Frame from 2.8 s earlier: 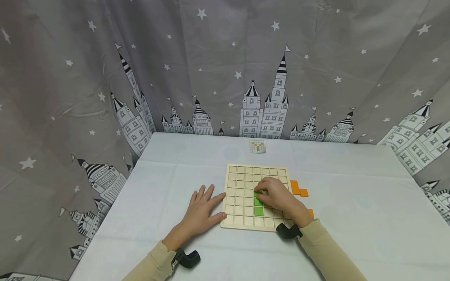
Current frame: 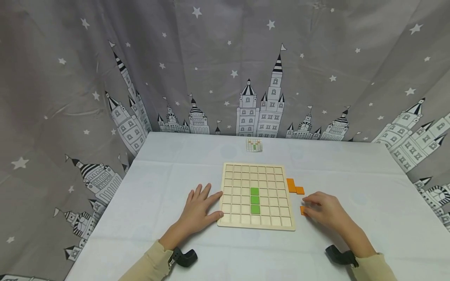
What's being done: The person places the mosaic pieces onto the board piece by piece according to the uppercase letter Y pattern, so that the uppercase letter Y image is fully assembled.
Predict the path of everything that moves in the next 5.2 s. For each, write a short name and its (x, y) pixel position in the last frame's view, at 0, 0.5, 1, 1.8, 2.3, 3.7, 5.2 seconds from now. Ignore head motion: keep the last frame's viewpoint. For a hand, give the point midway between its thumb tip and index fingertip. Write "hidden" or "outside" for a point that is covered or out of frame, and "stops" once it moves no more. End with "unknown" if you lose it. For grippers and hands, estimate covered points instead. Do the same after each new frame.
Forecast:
orange square mosaic tile: (304, 211) (304, 211) (304, 210) (304, 210) (304, 210) (299, 200) (263, 182)
right hand: (294, 205) (294, 209) (293, 210) (292, 210) (293, 210) (286, 201) (253, 181)

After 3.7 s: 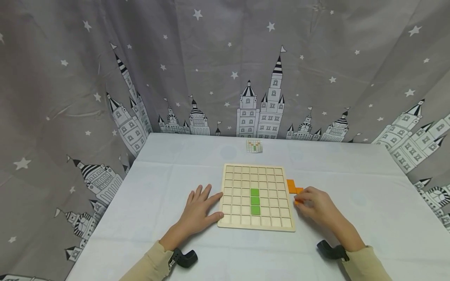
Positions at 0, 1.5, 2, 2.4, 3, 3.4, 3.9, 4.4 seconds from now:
orange square mosaic tile: (299, 201) (264, 183) (254, 180) (250, 180) (246, 181) stops
right hand: (286, 202) (253, 182) (242, 181) (238, 181) (234, 182) stops

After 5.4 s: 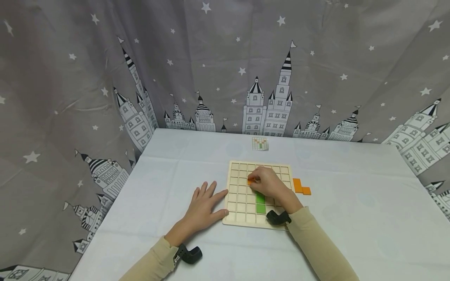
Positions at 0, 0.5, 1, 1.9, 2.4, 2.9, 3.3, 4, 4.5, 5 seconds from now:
right hand: (240, 181) (252, 179) (272, 181) (294, 188) (296, 190) (294, 191) (294, 191) (294, 191) (294, 191) (289, 187)

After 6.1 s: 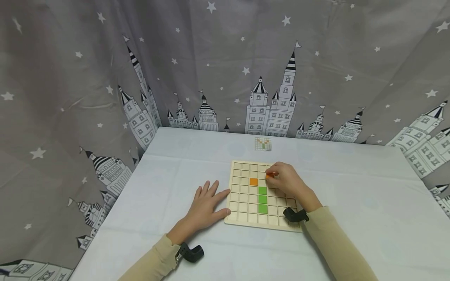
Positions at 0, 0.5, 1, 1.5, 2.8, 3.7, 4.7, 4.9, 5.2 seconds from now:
orange square mosaic tile: (270, 176) (260, 174) (251, 172) (246, 172) stops
right hand: (257, 176) (247, 174) (239, 173) (234, 173) (233, 173) (253, 171) (288, 178) (292, 178) (296, 179)

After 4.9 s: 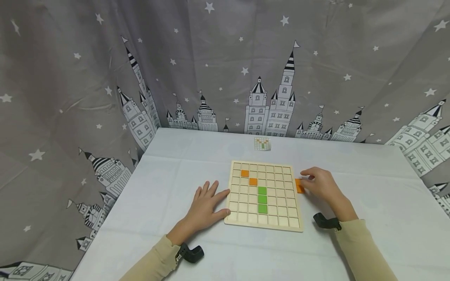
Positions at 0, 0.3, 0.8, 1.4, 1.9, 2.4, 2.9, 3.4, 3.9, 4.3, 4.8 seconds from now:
right hand: (291, 178) (295, 178) (297, 180) (293, 184) (292, 188) (292, 190) (291, 192) stops

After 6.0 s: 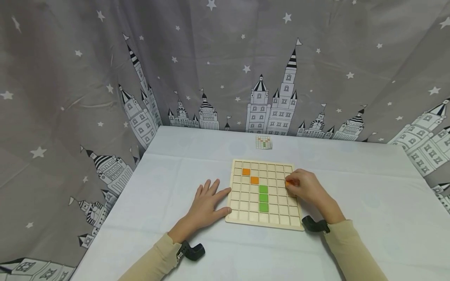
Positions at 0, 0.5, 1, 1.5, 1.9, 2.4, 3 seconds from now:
orange square mosaic tile: (290, 183) (281, 182) (276, 182) (272, 182) stops
right hand: (278, 183) (269, 181) (264, 181) (261, 181) stops

